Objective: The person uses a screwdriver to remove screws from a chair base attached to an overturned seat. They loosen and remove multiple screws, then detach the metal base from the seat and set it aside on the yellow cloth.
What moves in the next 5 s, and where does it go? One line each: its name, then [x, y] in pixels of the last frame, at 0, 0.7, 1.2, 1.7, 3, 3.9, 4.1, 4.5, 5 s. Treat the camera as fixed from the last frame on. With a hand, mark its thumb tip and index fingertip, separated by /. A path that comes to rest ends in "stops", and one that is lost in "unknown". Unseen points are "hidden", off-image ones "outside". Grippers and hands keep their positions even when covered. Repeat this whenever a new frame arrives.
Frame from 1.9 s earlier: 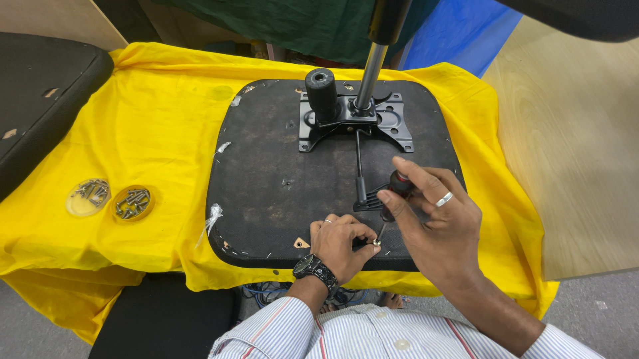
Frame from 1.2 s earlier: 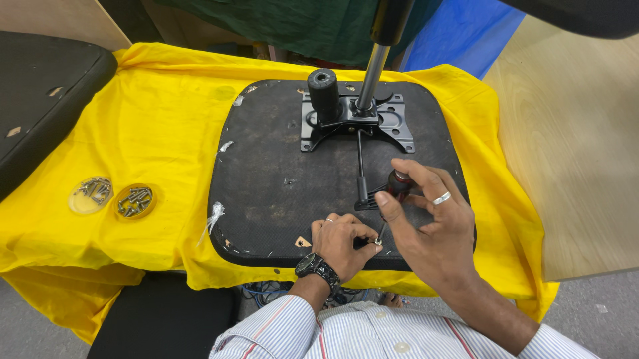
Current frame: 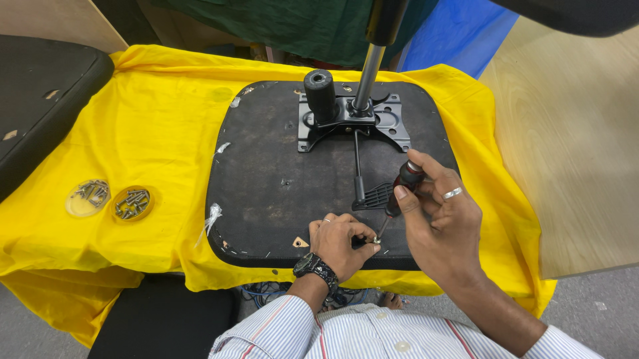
red and black screwdriver: [400, 190] [451, 200] [425, 209] [411, 221] [415, 217] [415, 213] stops
small metal screw: [376, 241] [369, 222] [372, 222] [372, 227] hidden hidden hidden hidden hidden
left hand: [377, 248]/[374, 242] [373, 229]/[367, 228] [374, 227]/[374, 228] [375, 234]/[368, 230] [137, 197]/[141, 203] [318, 203]/[318, 198] [333, 211]/[331, 204] [331, 209]/[330, 201] [309, 195]/[302, 181]
right hand: [399, 192]/[411, 156] [466, 165]/[478, 138] [403, 211]/[414, 194] [391, 225]/[400, 215] [393, 217]/[406, 210] [394, 213]/[405, 216] [399, 216]/[410, 206] [403, 219]/[404, 214] [402, 217]/[402, 211]

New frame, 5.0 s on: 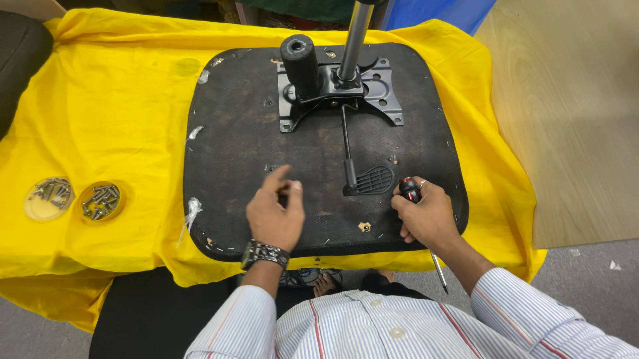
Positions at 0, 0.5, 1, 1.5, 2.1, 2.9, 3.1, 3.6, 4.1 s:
red and black screwdriver: [411, 194] [413, 193] [414, 196] [414, 192] [413, 195] [410, 195] [408, 196] [409, 194] [415, 241]
left hand: [295, 185]/[286, 169] [287, 200]/[280, 180] [292, 204]/[282, 182] [295, 207]/[285, 182] [302, 213]/[286, 181] [317, 231]/[292, 196] [316, 230]/[292, 196] [320, 236]/[292, 196] [270, 195]/[257, 172]
right hand: [396, 204]/[396, 198] [396, 203]/[395, 198] [396, 205]/[397, 202] [395, 199]/[396, 199] [395, 203]/[395, 204] [394, 201]/[394, 195] [393, 204]/[392, 196] [389, 200]/[391, 201] [394, 188]/[398, 201]

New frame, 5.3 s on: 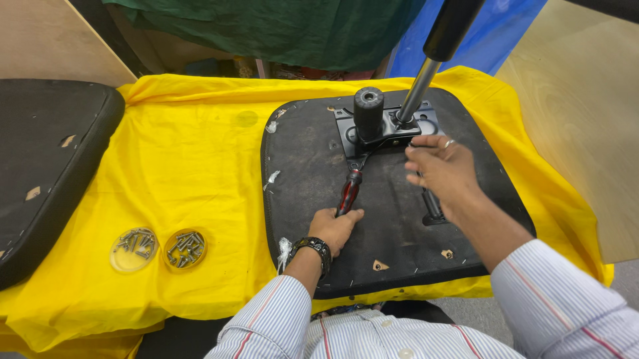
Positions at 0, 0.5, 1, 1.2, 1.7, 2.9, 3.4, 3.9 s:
metal chair base with column: [399, 125] [405, 130] [411, 125] [409, 127] [395, 127] hidden hidden [90, 146]
left hand: [362, 211]/[355, 226] [364, 223]/[358, 234] [363, 221]/[354, 232] [364, 221]/[357, 234] [362, 221]/[360, 234] [345, 215]/[338, 227] [351, 222]/[342, 230] [348, 224]/[340, 238]
right hand: [409, 150]/[415, 141] [413, 66]/[426, 68] [422, 37]/[437, 37] [424, 28]/[446, 24] [408, 31]/[428, 19] unknown

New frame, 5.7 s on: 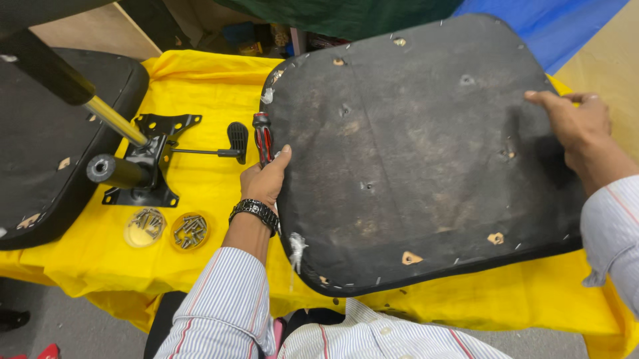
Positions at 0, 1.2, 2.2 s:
red and black screwdriver: [264, 144] [359, 275] [365, 235]
black chair seat: [419, 155] [401, 190] [423, 191]
left hand: [290, 150]/[283, 158] [385, 291]/[377, 311] [382, 254]/[371, 269]
right hand: [529, 97]/[568, 100] [403, 79]/[419, 60] [417, 153]/[440, 125]

